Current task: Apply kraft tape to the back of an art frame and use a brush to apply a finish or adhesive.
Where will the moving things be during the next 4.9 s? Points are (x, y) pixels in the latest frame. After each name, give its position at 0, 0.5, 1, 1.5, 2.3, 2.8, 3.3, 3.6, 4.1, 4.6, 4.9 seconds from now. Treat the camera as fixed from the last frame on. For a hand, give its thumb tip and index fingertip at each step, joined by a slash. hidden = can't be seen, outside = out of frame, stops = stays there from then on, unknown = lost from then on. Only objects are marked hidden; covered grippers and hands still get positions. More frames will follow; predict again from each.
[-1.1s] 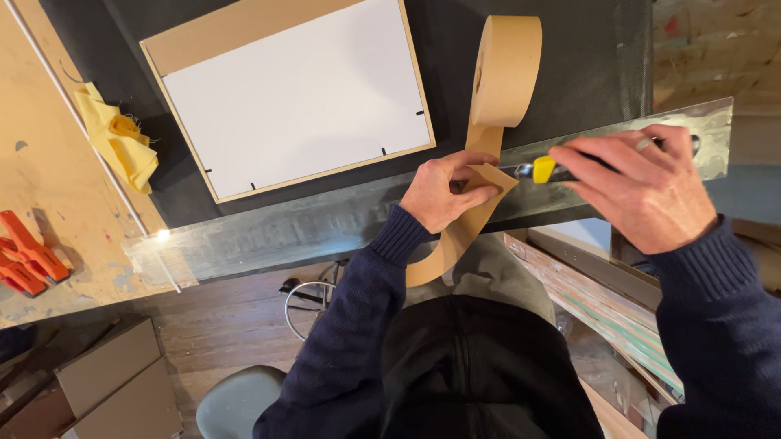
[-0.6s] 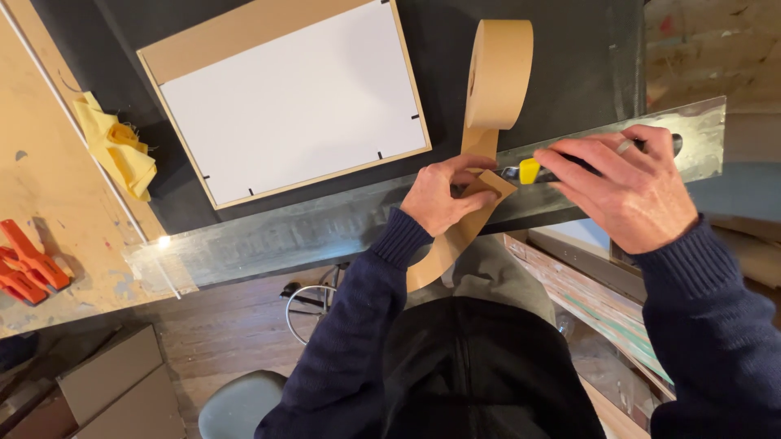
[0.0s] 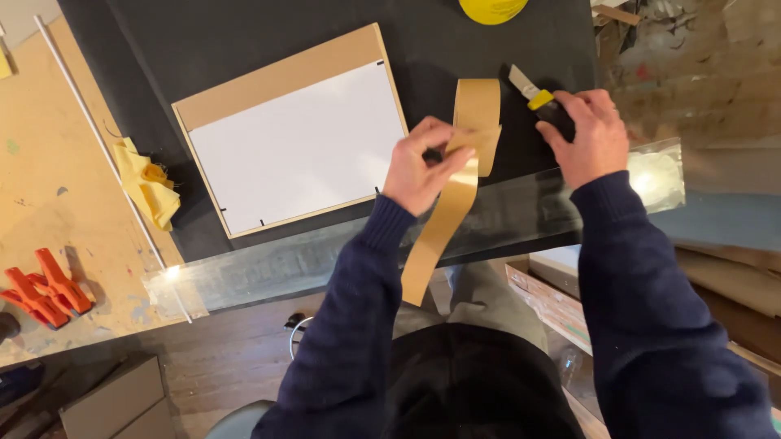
kraft tape roll: (477, 112) (491, 111) (458, 108) (448, 102) stops
kraft tape strip: (444, 219) (449, 193) (428, 270) (439, 288) (427, 376) (375, 396) (335, 412) (320, 414) (338, 314) (335, 273) (314, 234)
black and yellow utility knife: (552, 112) (543, 141) stops
left hand: (468, 154)/(462, 139) (478, 116)/(454, 64) (397, 226)/(398, 212) (412, 247)/(417, 232) (387, 352)/(411, 352) (324, 373)/(314, 367) (247, 361)/(239, 349) (234, 362)/(228, 359) (246, 331)/(233, 333) (263, 272)/(245, 259) (477, 97)/outside
right hand: (542, 127)/(560, 101) (516, 133)/(502, 86) (469, 106)/(472, 68) (465, 109)/(501, 86) (428, 342)/(420, 308) (379, 383)/(376, 373) outside outside (432, 305)/(432, 287) (498, 199)/(501, 185) outside

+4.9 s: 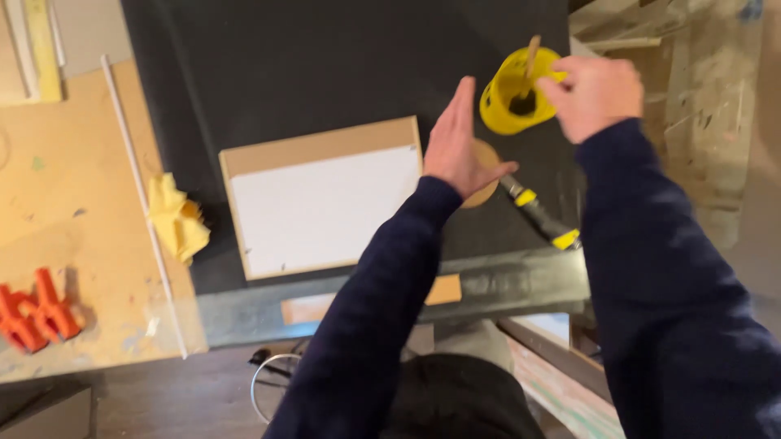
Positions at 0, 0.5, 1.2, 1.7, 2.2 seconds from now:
wooden-handled brush: (528, 74) (550, 73) (561, 46) (569, 44) hidden
yellow plastic cup: (522, 91) (535, 84) (539, 72) (543, 67) (537, 64)
left hand: (514, 166)/(468, 79) (535, 119)/(535, 39) (543, 110)/(536, 33) (544, 108)/(527, 31) (484, 134)/(457, 71)
right hand: (545, 82)/(557, 71) (545, 66)/(559, 63) (557, 37)/(574, 10) (567, 36)/(579, 13) (706, 152)/(694, 140)

